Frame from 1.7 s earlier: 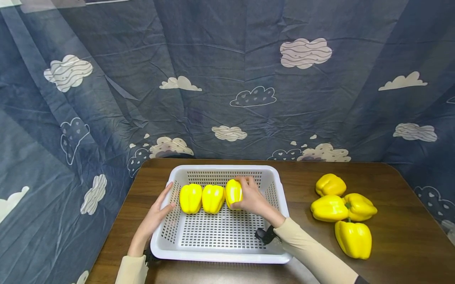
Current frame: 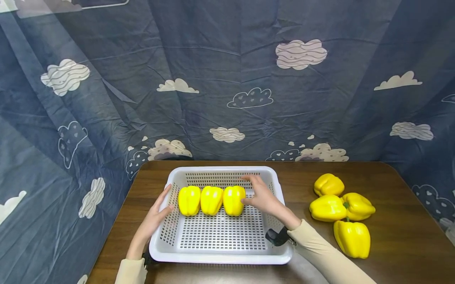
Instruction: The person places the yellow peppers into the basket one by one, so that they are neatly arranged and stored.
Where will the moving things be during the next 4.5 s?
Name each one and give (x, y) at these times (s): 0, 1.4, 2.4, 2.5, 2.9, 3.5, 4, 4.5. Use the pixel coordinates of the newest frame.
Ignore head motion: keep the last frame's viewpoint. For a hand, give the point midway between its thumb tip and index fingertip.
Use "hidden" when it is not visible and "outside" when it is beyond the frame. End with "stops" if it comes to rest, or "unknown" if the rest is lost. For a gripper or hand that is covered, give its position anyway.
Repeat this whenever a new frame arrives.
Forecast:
yellow bell pepper: (352, 239) (352, 239) (352, 239) (352, 239) (352, 239) (348, 238) (337, 235) (327, 223)
right hand: (248, 188) (290, 184) (333, 210) (336, 213) (345, 223) (345, 236) (335, 229) (325, 217)

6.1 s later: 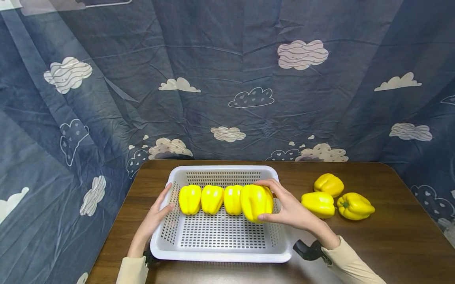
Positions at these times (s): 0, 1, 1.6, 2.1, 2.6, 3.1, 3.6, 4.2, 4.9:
yellow bell pepper: (257, 203) (207, 213) (192, 217) (187, 224) (186, 233) (187, 233) (196, 233) (189, 233) (188, 232)
right hand: (261, 199) (213, 209) (199, 212) (193, 219) (192, 225) (195, 219) (206, 214) (197, 224) (199, 216)

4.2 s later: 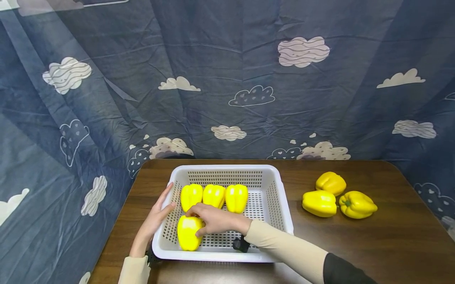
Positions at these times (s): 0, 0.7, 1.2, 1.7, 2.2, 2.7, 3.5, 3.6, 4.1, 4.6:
right hand: (198, 223) (200, 216) (224, 197) (265, 187) (296, 190) (308, 195) (329, 195) (330, 196) (331, 199) (318, 197)

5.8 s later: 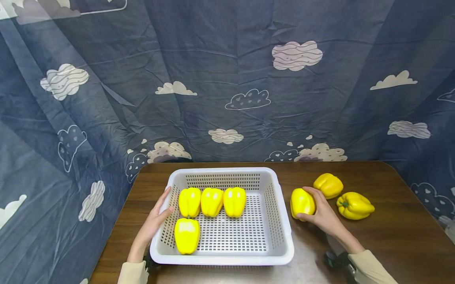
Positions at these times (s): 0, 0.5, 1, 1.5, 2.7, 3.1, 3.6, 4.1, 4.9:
yellow bell pepper: (303, 204) (302, 201) (304, 196) (296, 189) (255, 200) (246, 202) (228, 209) (215, 221) (209, 234)
right hand: (305, 200) (305, 198) (309, 190) (305, 185) (267, 196) (257, 197) (239, 206) (226, 219) (219, 229)

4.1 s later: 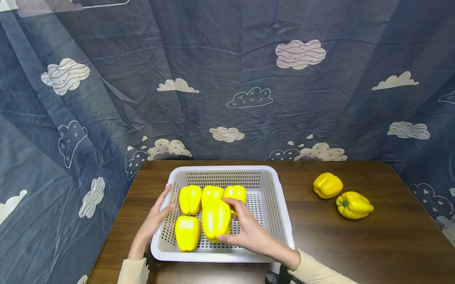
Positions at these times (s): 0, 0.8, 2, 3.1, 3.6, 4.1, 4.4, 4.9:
yellow bell pepper: (216, 219) (209, 232) (213, 234) stops
right hand: (227, 217) (220, 227) (237, 216) (302, 186) (330, 190) (339, 189) (337, 185) (337, 183)

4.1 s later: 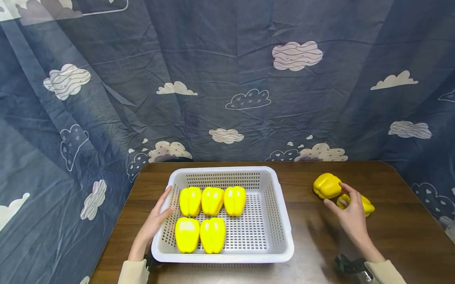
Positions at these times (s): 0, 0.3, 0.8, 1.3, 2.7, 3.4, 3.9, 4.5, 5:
yellow bell pepper: (328, 185) (328, 185) (327, 185) (326, 185) (317, 189) (314, 190) (309, 188) (291, 187) (276, 195)
right hand: (338, 190) (337, 186) (337, 183) (336, 183) (325, 188) (322, 186) (318, 185) (301, 185) (285, 193)

